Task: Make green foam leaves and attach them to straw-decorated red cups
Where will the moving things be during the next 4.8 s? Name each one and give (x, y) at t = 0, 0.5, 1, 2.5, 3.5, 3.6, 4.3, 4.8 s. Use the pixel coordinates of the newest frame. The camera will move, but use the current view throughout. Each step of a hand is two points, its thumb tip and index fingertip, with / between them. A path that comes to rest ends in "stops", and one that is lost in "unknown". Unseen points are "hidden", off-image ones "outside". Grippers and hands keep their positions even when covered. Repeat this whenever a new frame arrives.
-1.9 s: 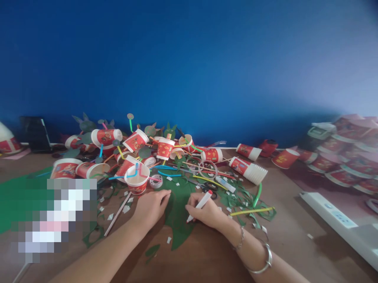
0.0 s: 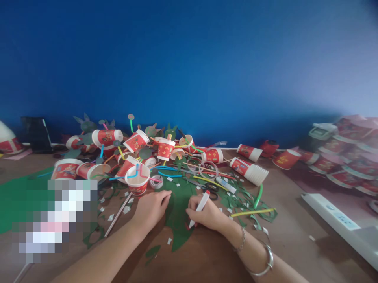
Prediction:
white marker with red end: (200, 209) (202, 204) (191, 196) (189, 205) stops
right hand: (187, 211)/(194, 215) (189, 201)/(197, 209) (178, 195)/(185, 199) (180, 207)/(182, 209) (179, 210)/(182, 211) (180, 208)/(183, 210) stops

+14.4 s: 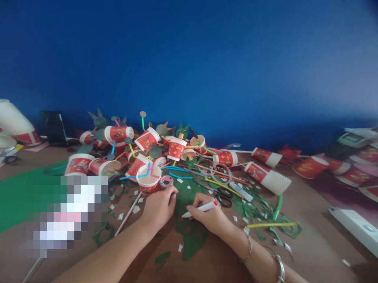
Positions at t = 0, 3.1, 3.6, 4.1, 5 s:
white marker with red end: (200, 209) (192, 193) stops
right hand: (188, 207)/(196, 212) (182, 190)/(188, 195) (180, 193)/(186, 197) (180, 193)/(186, 197) (184, 191)/(188, 196)

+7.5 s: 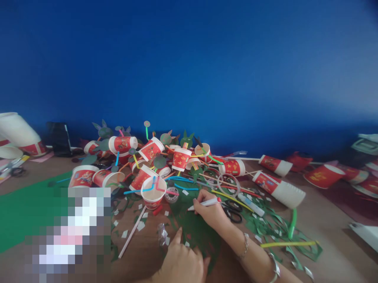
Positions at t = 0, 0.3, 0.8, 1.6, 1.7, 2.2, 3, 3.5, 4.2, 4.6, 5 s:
left hand: (204, 259)/(195, 258) (204, 259)/(194, 258) (204, 258)/(195, 258) (209, 266)/(195, 264) (212, 269)/(195, 268) (219, 280)/(199, 274) (214, 278)/(198, 274) (216, 278)/(197, 275) stops
right hand: (195, 201)/(199, 206) (197, 202)/(201, 207) (197, 206)/(201, 207) (195, 193)/(200, 202) (197, 190)/(203, 200) (194, 197)/(197, 204) (193, 202)/(199, 209) stops

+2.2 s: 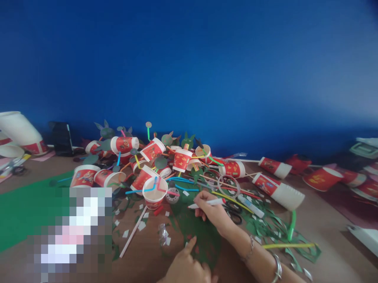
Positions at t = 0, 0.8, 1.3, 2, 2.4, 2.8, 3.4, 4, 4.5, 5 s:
right hand: (195, 197)/(198, 205) (195, 202)/(200, 209) (193, 202)/(200, 208) (194, 200)/(200, 207) (193, 202)/(200, 208) (194, 202)/(200, 207) (194, 202)/(201, 207) (195, 202)/(202, 207) (195, 200)/(200, 205) (192, 205)/(197, 210)

